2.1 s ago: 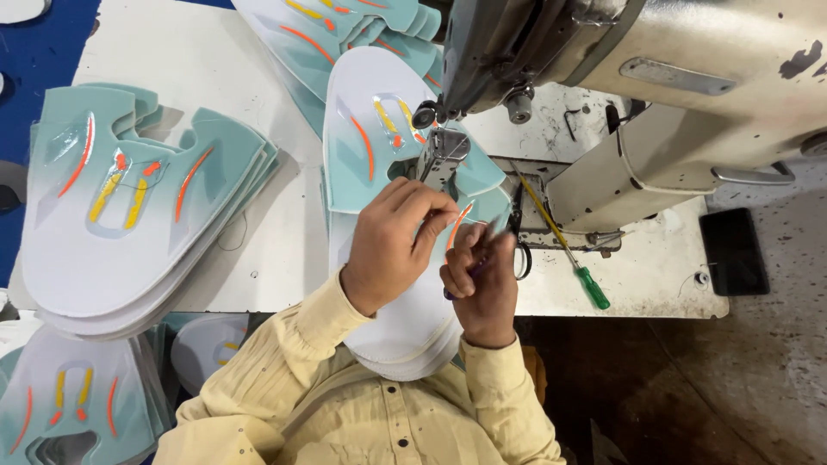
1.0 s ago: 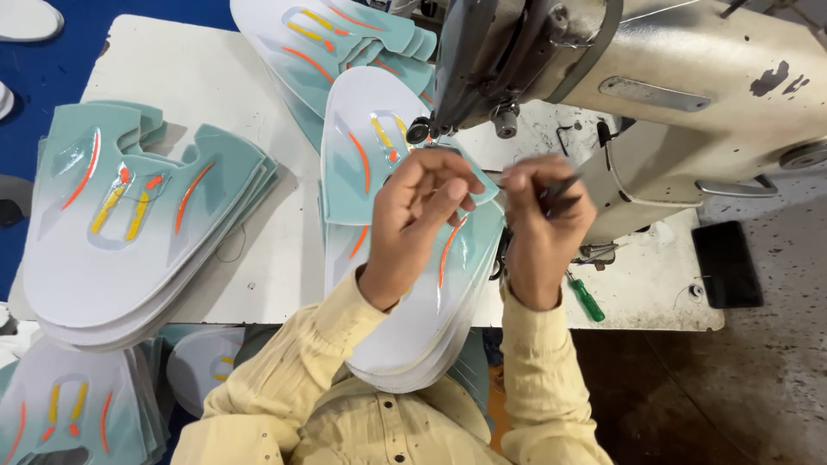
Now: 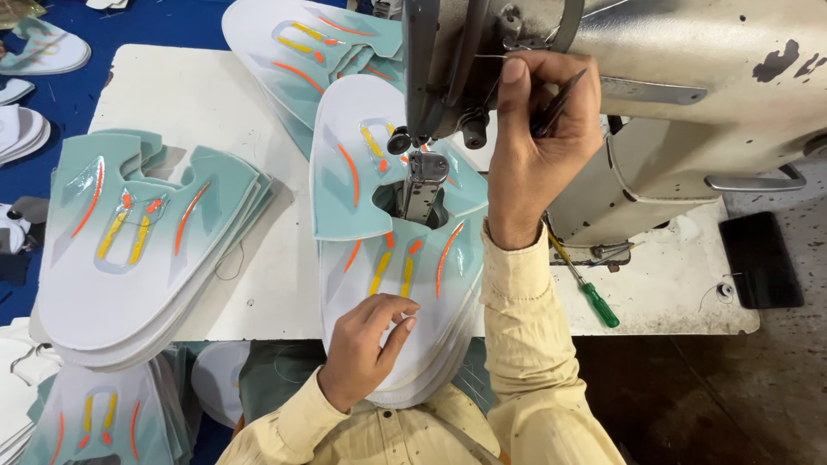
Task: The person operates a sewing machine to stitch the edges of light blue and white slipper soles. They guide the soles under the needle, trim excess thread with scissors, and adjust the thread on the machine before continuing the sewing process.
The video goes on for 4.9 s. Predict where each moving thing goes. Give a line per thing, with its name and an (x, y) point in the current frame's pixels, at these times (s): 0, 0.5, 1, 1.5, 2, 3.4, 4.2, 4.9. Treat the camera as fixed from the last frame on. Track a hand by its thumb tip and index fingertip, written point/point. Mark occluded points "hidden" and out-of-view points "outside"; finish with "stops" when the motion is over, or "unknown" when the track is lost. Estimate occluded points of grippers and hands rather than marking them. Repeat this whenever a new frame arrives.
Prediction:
purple-handled thread snips: (554, 107) (543, 104) (537, 107) (517, 143) (434, 262) (390, 244) (381, 171) (380, 173)
white sewing thread: (491, 56) (463, 56) (448, 72) (416, 111) (389, 266) (427, 115) (415, 108) (411, 101)
left hand: (412, 319)/(411, 309) (430, 101)/(418, 43) (413, 73)/(414, 70) (367, 128)/(368, 121) (375, 294)/(379, 284) (400, 145)/(405, 139) (383, 141)/(403, 140) (374, 154)/(398, 135)
right hand: (516, 61)/(513, 77) (495, 61)/(496, 70) (486, 76)/(491, 81) (478, 118)/(478, 112) (412, 254)/(404, 253) (401, 209)/(390, 202) (419, 138)/(409, 141) (414, 132)/(406, 138)

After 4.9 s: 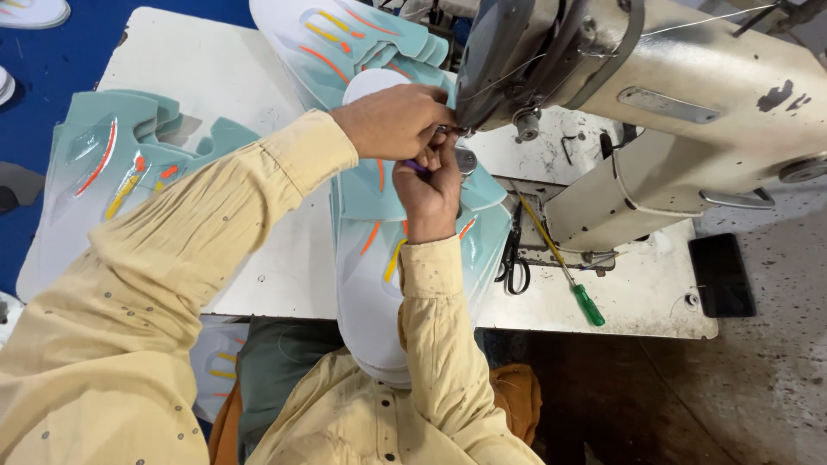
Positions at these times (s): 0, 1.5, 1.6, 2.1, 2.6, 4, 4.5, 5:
purple-handled thread snips: (419, 165) (492, 331) (525, 305) (439, 298) (455, 279) (457, 286) (452, 286) (505, 260)
white sewing thread: (473, 101) (451, 322) (450, 310) (442, 235) (435, 231) (448, 163) (446, 165) (454, 166)
left hand: (430, 145)/(453, 130) (423, 330)/(426, 333) (419, 301)/(425, 302) (432, 246)/(432, 239) (425, 233)/(421, 225) (439, 178)/(433, 165) (437, 179)/(432, 167) (443, 183)/(443, 163)
right hand: (456, 130)/(449, 135) (476, 322)/(471, 324) (521, 299)/(508, 301) (452, 265)/(433, 281) (469, 259)/(450, 273) (469, 273)/(453, 280) (466, 273)/(449, 279) (482, 243)/(484, 244)

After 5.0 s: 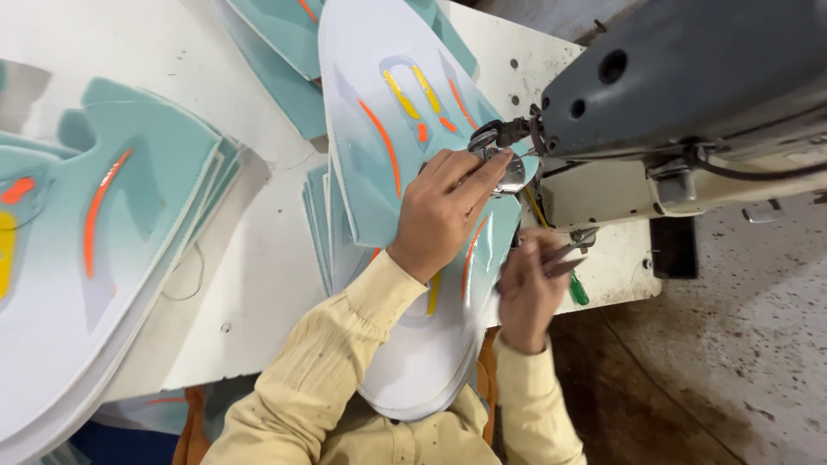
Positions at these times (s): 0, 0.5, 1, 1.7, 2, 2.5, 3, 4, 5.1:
purple-handled thread snips: (553, 265) (588, 181) (583, 265) (565, 279) (574, 276) (719, 273) (779, 306) (701, 265) (691, 220)
teal and white shoe upper: (426, 316) (426, 316) (426, 316) (439, 299) (478, 309) (463, 292) (457, 280) (487, 217) (483, 219)
white sewing thread: (521, 155) (521, 147) (506, 191) (502, 217) (544, 220) (630, 227) (600, 201) (533, 144) (533, 144)
left hand: (497, 176)/(506, 151) (524, 181)/(535, 159) (508, 160)/(487, 116) (398, 337)/(352, 300) (454, 384)/(447, 337) (415, 357)/(403, 311) (408, 330)/(411, 300) (444, 274)/(444, 237) (451, 285)/(450, 247)
right hand: (523, 242)/(520, 239) (560, 164)/(557, 165) (573, 255)/(568, 259) (549, 266)/(545, 267) (557, 264)/(557, 262) (717, 244)/(705, 246) outside (655, 231)/(722, 202) (649, 166)/(706, 180)

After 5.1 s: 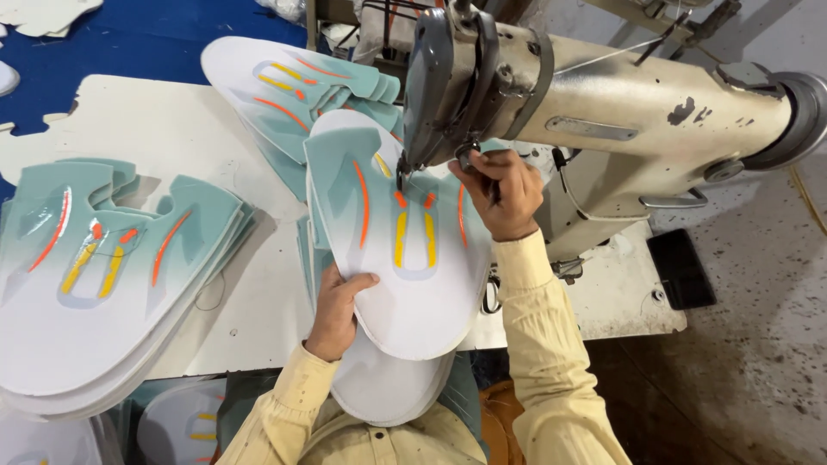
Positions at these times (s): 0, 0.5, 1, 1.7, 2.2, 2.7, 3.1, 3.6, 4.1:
purple-handled thread snips: (494, 191) (551, 83) (580, 28) hidden hidden hidden hidden hidden hidden
teal and white shoe upper: (351, 121) (351, 121) (351, 121) (351, 121) (351, 121) (351, 121) (351, 121) (371, 131) (348, 63)
teal and white shoe upper: (413, 242) (419, 230) (419, 230) (419, 230) (415, 240) (404, 243) (409, 223) (413, 212) (413, 212)
white sewing thread: (440, 184) (440, 184) (440, 184) (429, 188) (421, 191) (424, 186) hidden hidden hidden
left hand: (373, 278)/(375, 254) (342, 300)/(346, 282) (346, 323)/(348, 311) (336, 309)/(342, 299) (354, 271)/(367, 250) (360, 261)/(366, 246) (367, 245)/(369, 228) (320, 190)/(303, 170) (311, 94)/(302, 76)
right hand: (454, 163)/(477, 159) (546, 103)/(539, 103) (600, 12)/(596, 14) (583, 81)/(572, 67) (437, 202)/(437, 184) (433, 191)/(441, 192) (448, 176)/(453, 176) (483, 165)/(486, 157) (432, 125)/(432, 99)

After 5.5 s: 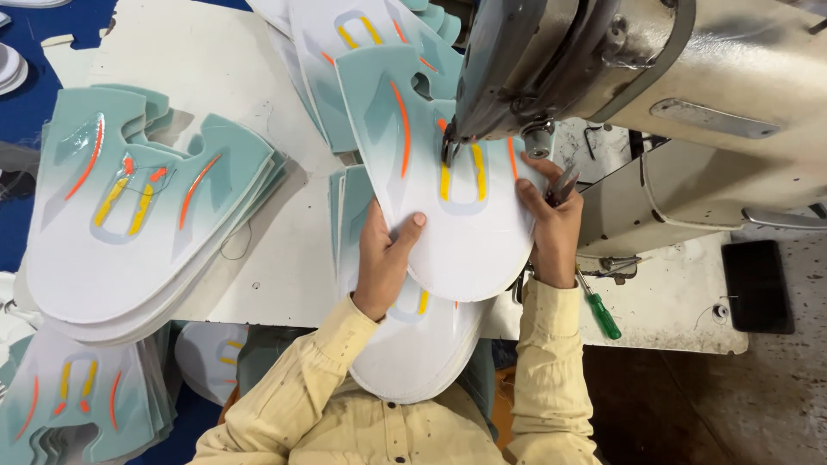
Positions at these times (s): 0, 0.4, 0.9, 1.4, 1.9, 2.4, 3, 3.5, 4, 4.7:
purple-handled thread snips: (561, 189) (562, 186) (572, 246) (568, 228) (564, 209) (560, 190) (559, 186) (531, 243) (583, 262) (500, 289)
teal and white shoe upper: (461, 174) (465, 171) (466, 166) (467, 171) (468, 172) (462, 164) (468, 153) (486, 156) (486, 161) (480, 175)
left hand: (420, 216)/(409, 181) (423, 217)/(414, 184) (423, 220)/(415, 183) (423, 227)/(416, 190) (419, 228)/(415, 198) (417, 217)/(413, 181) (415, 177)/(418, 158) (420, 209)/(419, 182) (415, 197)/(420, 176) (448, 276)/(445, 235)
right hand: (520, 182)/(526, 162) (523, 180)/(526, 164) (527, 237)/(535, 215) (517, 134)/(531, 119) (570, 126)/(583, 107) (518, 179)/(519, 164) (521, 174)/(522, 158) (500, 221)/(508, 199) (557, 231)/(560, 208) (480, 270)/(496, 237)

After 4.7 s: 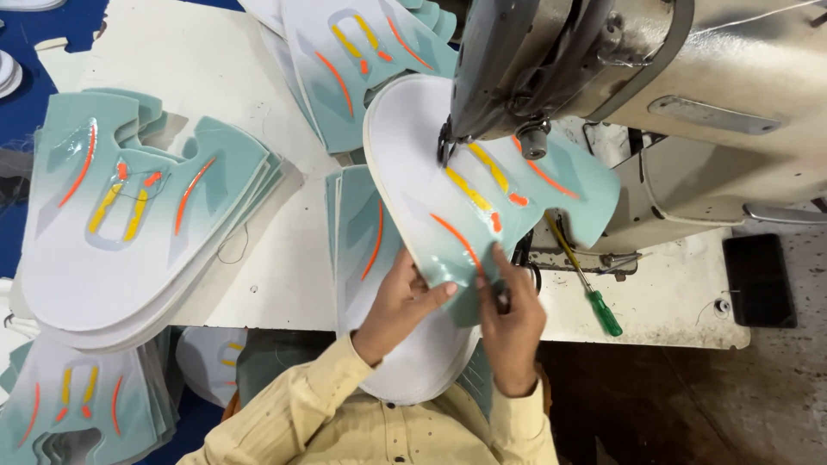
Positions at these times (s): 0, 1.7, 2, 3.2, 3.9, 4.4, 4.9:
purple-handled thread snips: (501, 297) hidden hidden (508, 341) (555, 282) (557, 257) (571, 215)
teal and white shoe upper: (478, 183) (441, 119) (455, 120) (430, 137) stops
teal and white shoe upper: (381, 271) (381, 271) (381, 271) (422, 292) (451, 262) (452, 243) (462, 206)
left hand: (449, 286)/(445, 244) (370, 140)/(354, 103) (383, 141)/(361, 102) (385, 319)/(348, 271) (400, 276)/(404, 239) (405, 254)/(403, 222) (408, 219)/(405, 189)
right hand: (480, 278)/(496, 245) (767, 179)/(748, 175) unknown

